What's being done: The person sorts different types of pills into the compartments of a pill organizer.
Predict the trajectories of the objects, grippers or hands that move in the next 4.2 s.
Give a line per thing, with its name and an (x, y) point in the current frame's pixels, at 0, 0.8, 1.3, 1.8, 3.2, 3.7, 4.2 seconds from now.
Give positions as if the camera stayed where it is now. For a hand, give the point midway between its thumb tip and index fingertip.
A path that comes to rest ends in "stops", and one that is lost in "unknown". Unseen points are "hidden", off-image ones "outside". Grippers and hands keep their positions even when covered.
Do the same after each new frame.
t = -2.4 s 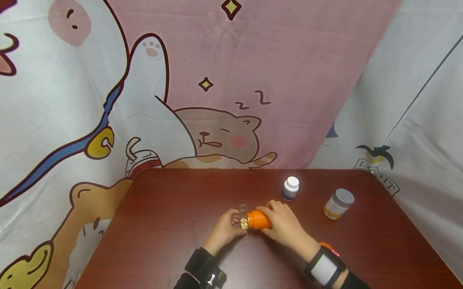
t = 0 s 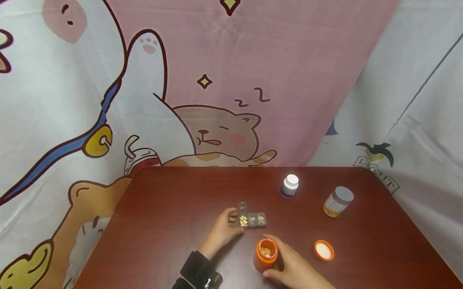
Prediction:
orange bottle cap: (323, 250) (323, 250) (322, 251) (317, 244) (271, 244) stops
left hand: (239, 223) (255, 251) (267, 259) stops
right hand: (263, 259) (307, 250) (314, 256) (307, 242) (270, 247) (269, 248) (263, 247)

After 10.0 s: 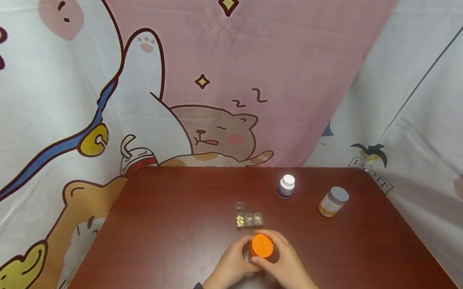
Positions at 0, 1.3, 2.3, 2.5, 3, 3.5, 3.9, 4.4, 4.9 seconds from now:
orange pill bottle: (260, 254) (260, 255) (260, 254) (260, 254) (262, 251) (293, 212) (305, 198) (306, 194) (306, 194)
orange bottle cap: (262, 245) (262, 244) (262, 245) (262, 245) (265, 242) (300, 202) (311, 186) stops
left hand: (261, 258) (261, 257) (259, 258) (260, 258) (260, 255) (255, 255) (251, 253) (244, 244) (242, 223)
right hand: (253, 248) (255, 246) (254, 245) (255, 246) (257, 245) (295, 202) (309, 186) (299, 187) (258, 228)

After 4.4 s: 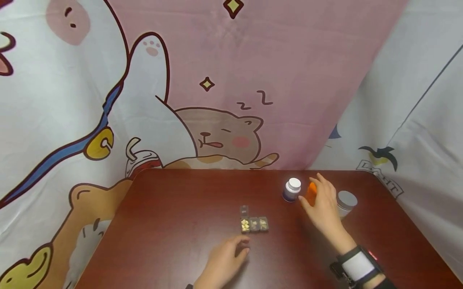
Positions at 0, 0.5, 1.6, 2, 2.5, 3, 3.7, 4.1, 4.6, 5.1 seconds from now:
left hand: (249, 248) (248, 228) (250, 238) (249, 240) (249, 242) (250, 243) (248, 243) (241, 231) (241, 215) unknown
right hand: (305, 191) (264, 233) (256, 244) stops

